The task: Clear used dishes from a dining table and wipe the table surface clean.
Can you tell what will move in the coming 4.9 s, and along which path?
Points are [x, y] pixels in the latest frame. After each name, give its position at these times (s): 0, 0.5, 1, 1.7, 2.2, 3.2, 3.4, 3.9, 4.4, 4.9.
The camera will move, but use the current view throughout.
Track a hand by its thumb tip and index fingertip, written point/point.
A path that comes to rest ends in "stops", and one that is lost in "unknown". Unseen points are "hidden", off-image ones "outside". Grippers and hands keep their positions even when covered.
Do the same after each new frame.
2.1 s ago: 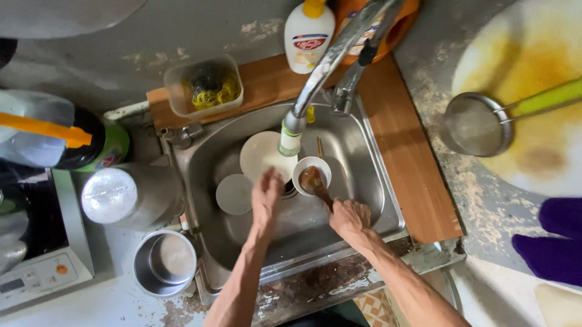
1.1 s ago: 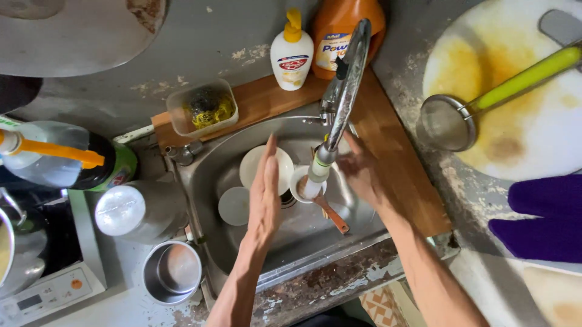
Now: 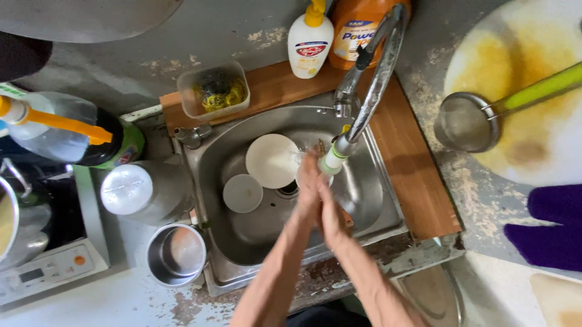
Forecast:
chrome faucet handle: [343, 104] [343, 104] [342, 107] [340, 104] [331, 107] [324, 126] [324, 126] [324, 126] hidden hidden
left hand: [315, 154]/[315, 150] [307, 164]/[308, 149] [287, 163]/[288, 141] [329, 187]/[333, 174] [309, 195]/[296, 170] [288, 245]/[264, 205] [277, 282]/[260, 219] [277, 288]/[263, 255] outside outside
right hand: [322, 179]/[316, 167] [349, 163]/[348, 176] [335, 123]/[332, 116] [326, 117]/[321, 117] [329, 96]/[327, 92] [298, 239]/[293, 206] [302, 248]/[287, 221] [291, 239]/[271, 237] outside outside

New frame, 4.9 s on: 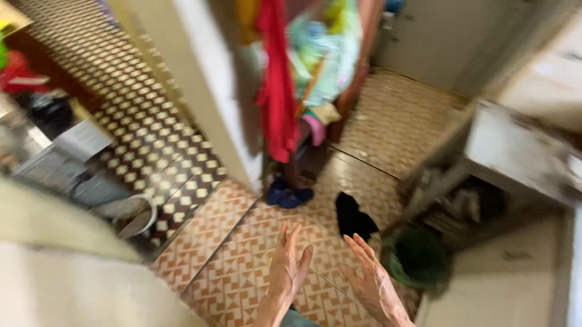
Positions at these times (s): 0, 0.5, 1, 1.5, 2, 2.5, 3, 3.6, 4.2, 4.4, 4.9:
left hand: [310, 248]/[299, 224] [193, 215]/[172, 202] [144, 145]/[125, 139] [88, 96]/[74, 95] [49, 40]/[47, 42] outside outside outside outside outside outside
right hand: [343, 268]/[346, 234] [208, 205]/[209, 177] [156, 126]/[162, 111] [91, 77]/[100, 69] [52, 20]/[67, 18] outside outside outside outside outside outside

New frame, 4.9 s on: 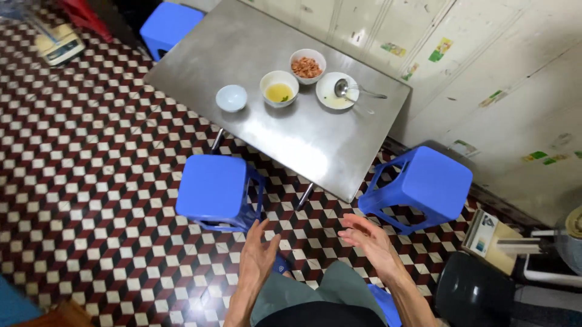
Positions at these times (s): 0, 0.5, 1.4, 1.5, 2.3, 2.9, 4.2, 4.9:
small pale blue bowl: [231, 98] [231, 98] [231, 98] [231, 98] [231, 98] [232, 98] [287, 134] [328, 211]
white plate: [337, 91] [337, 91] [337, 91] [337, 91] [337, 91] [340, 89] [357, 121] [348, 261]
steel ladle: [348, 94] [348, 94] [348, 94] [348, 94] [349, 91] [343, 93] [361, 125] [352, 268]
steel fork: [370, 93] [370, 93] [370, 93] [370, 93] [356, 97] [348, 98] [372, 137] [351, 297]
left hand: [279, 236]/[267, 218] [290, 189]/[279, 179] [279, 128]/[269, 129] [277, 131]/[267, 133] [258, 119]/[254, 125] [228, 100]/[229, 106] [279, 133]/[279, 133] [314, 209]/[318, 205]
right hand: [349, 228]/[345, 217] [352, 159]/[347, 159] [366, 89]/[369, 79] [370, 88]/[370, 76] [361, 95]/[366, 96] [344, 99]/[341, 104] [362, 134]/[355, 138] [335, 291]/[325, 289]

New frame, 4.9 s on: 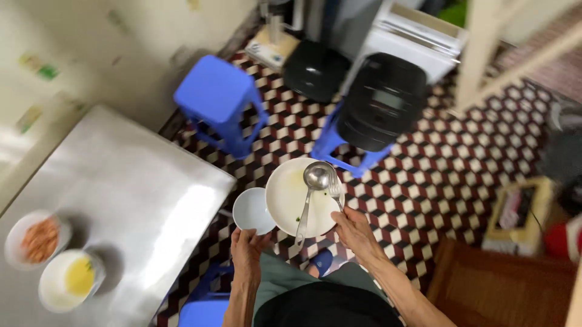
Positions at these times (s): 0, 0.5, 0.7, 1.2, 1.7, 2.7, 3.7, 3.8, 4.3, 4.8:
small pale blue bowl: [254, 211] [387, 187] [431, 174] [522, 140] outside outside outside outside outside outside
white plate: [305, 197] [456, 204] [506, 199] outside outside outside outside outside outside outside
steel ladle: [310, 193] [463, 204] [516, 199] outside outside outside outside outside outside outside
steel fork: [336, 194] [490, 223] [540, 221] outside outside outside outside outside outside outside
left hand: [252, 230]/[247, 223] [381, 198]/[377, 189] [425, 183]/[419, 176] [514, 140]/[499, 138] outside outside outside outside outside outside
right hand: [333, 213]/[332, 222] [471, 237]/[460, 239] [517, 234]/[503, 235] outside/[574, 209] outside outside outside outside outside outside

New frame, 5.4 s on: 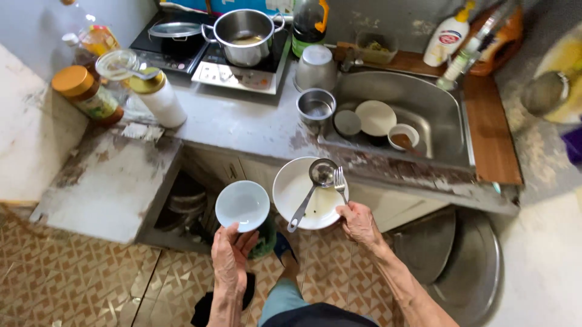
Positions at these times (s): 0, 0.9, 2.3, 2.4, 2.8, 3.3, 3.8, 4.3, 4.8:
small pale blue bowl: [242, 206] [244, 111] [247, 99] stops
white plate: [310, 193] [284, 132] [283, 126] stops
steel ladle: [313, 187] [288, 128] [278, 124] stops
steel fork: [341, 186] [311, 134] [339, 123] [361, 122] [379, 134] [363, 136] [371, 124] stops
left hand: [232, 225]/[233, 219] [236, 122]/[237, 122] [270, 108]/[271, 104] [305, 113]/[307, 108] [353, 115]/[352, 112] [368, 118]/[364, 118] [371, 121]/[365, 118] [330, 147]/[316, 145] [293, 226]/[266, 242]
right hand: [338, 206]/[336, 215] [303, 144]/[304, 152] [339, 128]/[341, 122] [359, 124]/[362, 117] [377, 133]/[374, 135] [362, 143]/[361, 145] [373, 129]/[372, 134] [352, 123]/[347, 116] [300, 194]/[285, 179]

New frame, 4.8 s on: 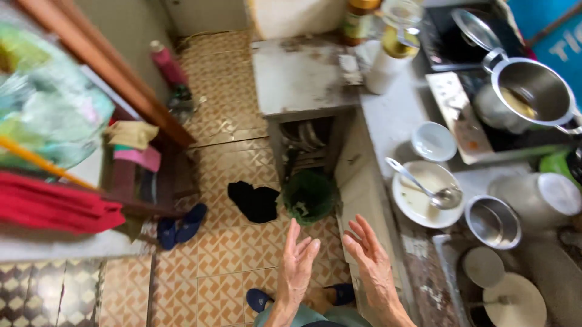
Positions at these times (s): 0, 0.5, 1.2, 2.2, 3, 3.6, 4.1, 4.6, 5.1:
left hand: [315, 243]/[293, 221] [187, 269]/[165, 260] outside outside outside outside outside outside outside
right hand: [348, 239]/[359, 216] [203, 260]/[216, 229] [69, 287]/[80, 260] outside outside outside outside outside outside

